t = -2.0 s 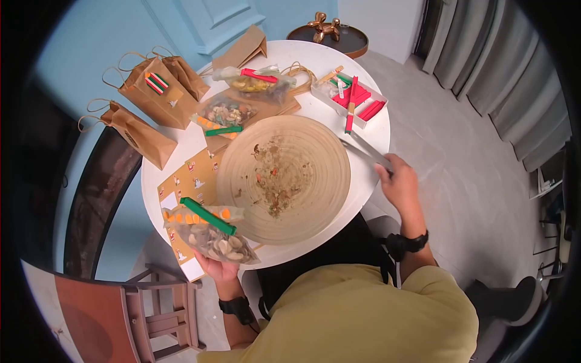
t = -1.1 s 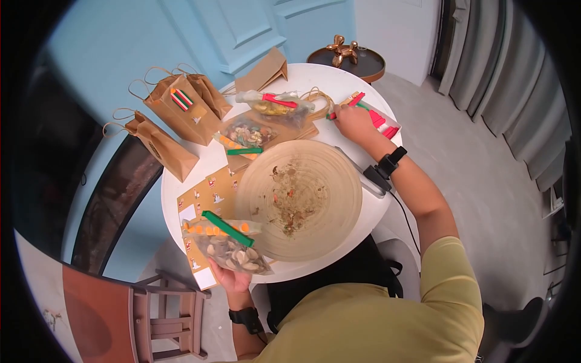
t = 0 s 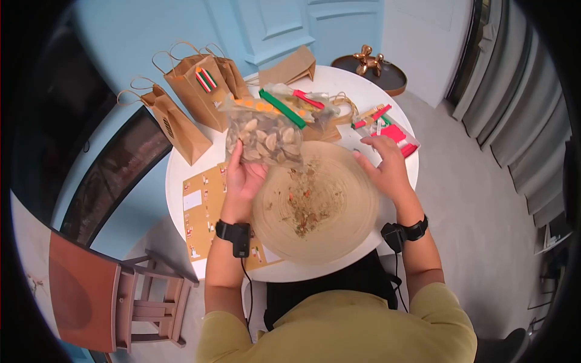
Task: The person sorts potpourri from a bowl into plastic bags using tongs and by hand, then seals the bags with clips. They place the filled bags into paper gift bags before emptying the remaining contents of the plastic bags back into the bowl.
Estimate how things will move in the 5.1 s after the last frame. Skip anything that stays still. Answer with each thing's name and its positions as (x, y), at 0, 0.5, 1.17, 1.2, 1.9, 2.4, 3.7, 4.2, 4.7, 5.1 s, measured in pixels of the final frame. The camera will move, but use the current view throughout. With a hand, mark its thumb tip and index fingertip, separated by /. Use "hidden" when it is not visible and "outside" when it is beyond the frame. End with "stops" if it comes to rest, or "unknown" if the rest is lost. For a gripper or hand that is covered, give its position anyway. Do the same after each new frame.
clear zip bag of tan dried pods: (263, 133) (237, 135) (250, 134) (250, 134) (283, 148) (288, 148) (283, 169) (287, 163) (290, 161) (297, 165)
green bag clip: (282, 108) (241, 108) (262, 111) (263, 112) (304, 131) (284, 129) (272, 149) (291, 141) (302, 130) (317, 136)
left hand: (236, 141)/(251, 127) (213, 147)/(225, 131) (221, 147)/(236, 132) (221, 147)/(236, 132) (247, 162)/(259, 144) (244, 158)/(251, 144) (259, 162)/(260, 151) (267, 164)/(261, 154) (258, 160)/(258, 159) (263, 163)/(263, 161)
right hand: (361, 155)/(368, 143) (370, 190)/(370, 179) (293, 157)/(298, 134) (291, 157)/(295, 134) (309, 117)/(305, 110) (310, 135)/(309, 135) (298, 164)/(296, 152) (303, 156)/(298, 143) (308, 145)/(306, 135) (329, 149)/(325, 139)

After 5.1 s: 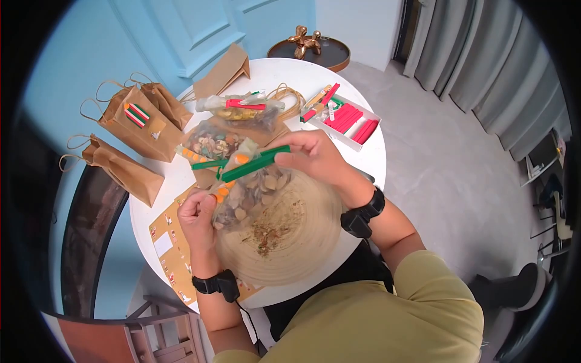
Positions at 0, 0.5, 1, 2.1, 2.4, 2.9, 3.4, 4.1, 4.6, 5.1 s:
clear zip bag of tan dried pods: (249, 189) (267, 207) (250, 195) (267, 176) (271, 187) (279, 193) (274, 192) (276, 192) (281, 193) (282, 193)
green bag clip: (255, 162) (295, 183) (369, 118) (344, 133) stops
left hand: (212, 197)/(212, 194) (234, 206)/(234, 204) (207, 198)/(212, 197) (219, 194)/(202, 176) (230, 199)/(222, 191) (242, 203)/(228, 187) (226, 192)/(223, 187) (226, 193)/(219, 182) (224, 188)/(224, 186) (222, 192)/(218, 191)
right hand: (279, 162)/(271, 151) (320, 182)/(312, 170) (383, 99)/(379, 105) (283, 185)/(274, 163) (293, 187)/(283, 172) (294, 197)/(283, 181) (303, 190)/(289, 177) (324, 174)/(308, 168) (331, 171)/(312, 169) (331, 170)/(316, 172)

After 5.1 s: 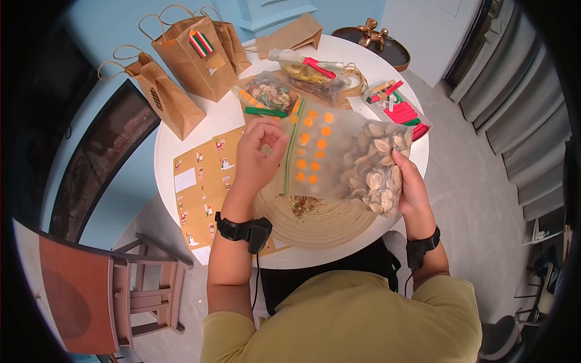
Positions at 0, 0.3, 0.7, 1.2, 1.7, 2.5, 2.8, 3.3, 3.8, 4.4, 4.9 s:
clear zip bag of tan dried pods: (345, 156) (353, 160) (354, 164) (349, 170) (348, 174) (349, 108) (357, 96) (352, 90) (350, 91) (226, 90) (203, 123)
left hand: (285, 137)/(282, 135) (279, 132)/(281, 133) (292, 148)/(294, 148) (295, 150)/(296, 148) (301, 159)/(299, 158) (289, 141)/(293, 146) (286, 141)/(294, 146) (273, 133)/(283, 130) (267, 131)/(281, 118) (191, 124)/(192, 111) (183, 153)/(171, 153)
right hand: (395, 150)/(377, 149) (401, 148)/(384, 147) (409, 145)/(394, 145) (404, 156)/(402, 156) (395, 169)/(397, 178) (370, 58)/(383, 75) (376, 30)/(387, 49) (385, 24)/(390, 45) (408, 43)/(408, 62) (366, 95)/(363, 112) (363, 104)/(365, 118)

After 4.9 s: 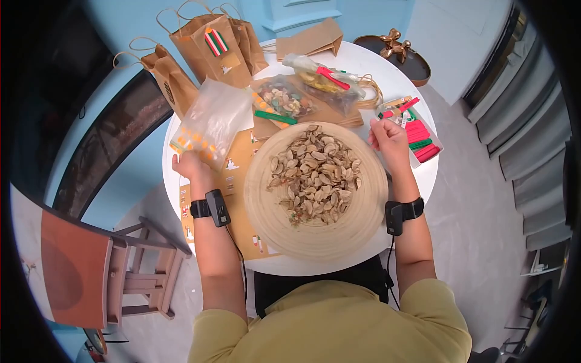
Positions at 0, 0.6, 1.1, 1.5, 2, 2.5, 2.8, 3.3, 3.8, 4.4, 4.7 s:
clear zip bag of tan dried pods: (213, 121) (212, 135) stops
clear zip bag of multicolored potpourri: (281, 100) (281, 100) (294, 99) (289, 92) (337, 224) (313, 351) (329, 349) (336, 336) (335, 327) (342, 306) (347, 313)
green bag clip: (275, 117) (275, 117) (283, 117) (282, 90) (291, 213) (314, 311) (323, 322) (336, 322) (331, 307) (304, 317) (285, 289)
left hand: (190, 148)/(180, 147) (195, 134)/(178, 133) (271, 106)/(263, 114) (263, 74)/(261, 81) (276, 133)/(280, 140) (328, 310)/(316, 299) (326, 327)/(324, 309) (320, 314)/(331, 303) (325, 305)/(325, 292) (299, 289)/(307, 288) (277, 266)/(296, 264)
right hand: (373, 120)/(373, 135) (370, 121)/(370, 139) (368, 122)/(368, 139) (370, 122)/(367, 136) (377, 119)/(375, 130) (338, 294)/(340, 279) (347, 304)/(354, 297) (351, 314)/(352, 302) (350, 294)/(353, 284) (372, 283)/(375, 280) (379, 286)/(380, 282)

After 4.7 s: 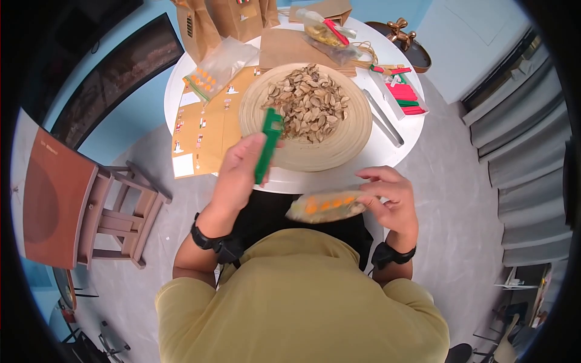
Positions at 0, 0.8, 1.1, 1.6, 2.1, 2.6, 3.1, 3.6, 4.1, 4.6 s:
clear zip bag of multicolored potpourri: (327, 206) (325, 198) (328, 196) (306, 194) (307, 151) (327, 144) (329, 149) (322, 153) (297, 152) (321, 146)
green bag clip: (268, 145) (352, 166) (353, 162) (409, 109) (415, 108) stops
left hand: (262, 140)/(280, 150) (325, 168)/(333, 177) (295, 192)/(311, 182) (277, 176)/(280, 171) (262, 139)/(263, 123) (261, 125)/(245, 100) (274, 119)/(275, 113) (260, 119)/(272, 123) (234, 99)/(282, 82) (257, 104)/(282, 104)
right hand: (360, 195)/(362, 190) (352, 186)/(352, 178) (362, 177)/(365, 166) (413, 112)/(418, 106) (332, 204)/(324, 163) (357, 175)/(354, 143) (365, 173)/(355, 146) (384, 163)/(363, 144) (362, 165)/(338, 145) (390, 162)/(372, 141)

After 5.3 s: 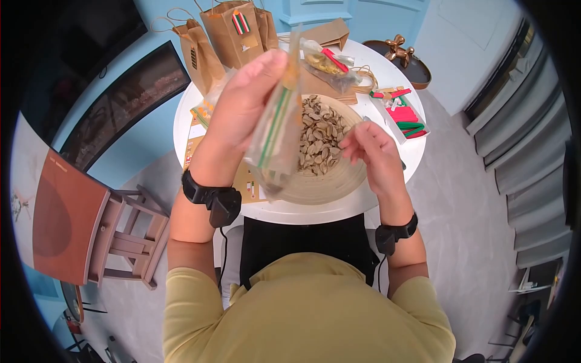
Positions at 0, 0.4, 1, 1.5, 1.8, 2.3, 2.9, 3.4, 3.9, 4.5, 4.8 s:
clear zip bag of multicolored potpourri: (277, 136) (312, 138) (292, 144) (290, 122) (271, 100) (263, 82) (341, 94) (335, 121) (307, 99) (325, 59) (336, 56)
left hand: (272, 52)/(296, 60) (320, 86)/(313, 96) (321, 130)/(305, 92) (288, 92)/(280, 93) (215, 77)/(208, 78) (265, 45)/(256, 48) (315, 36)/(312, 43) (276, 131)/(278, 138) (269, 139)/(273, 148) (244, 118)/(247, 114) (253, 120)/(255, 117)
right hand: (359, 126)/(347, 134) (323, 72)/(313, 98) (313, 94)/(305, 112) (308, 89)/(300, 108) (320, 55)/(313, 72) (328, 78)/(318, 97) (396, 117)/(386, 110) (388, 94)/(376, 95) (304, 46)/(306, 60) outside/(328, 6) outside/(362, 11)

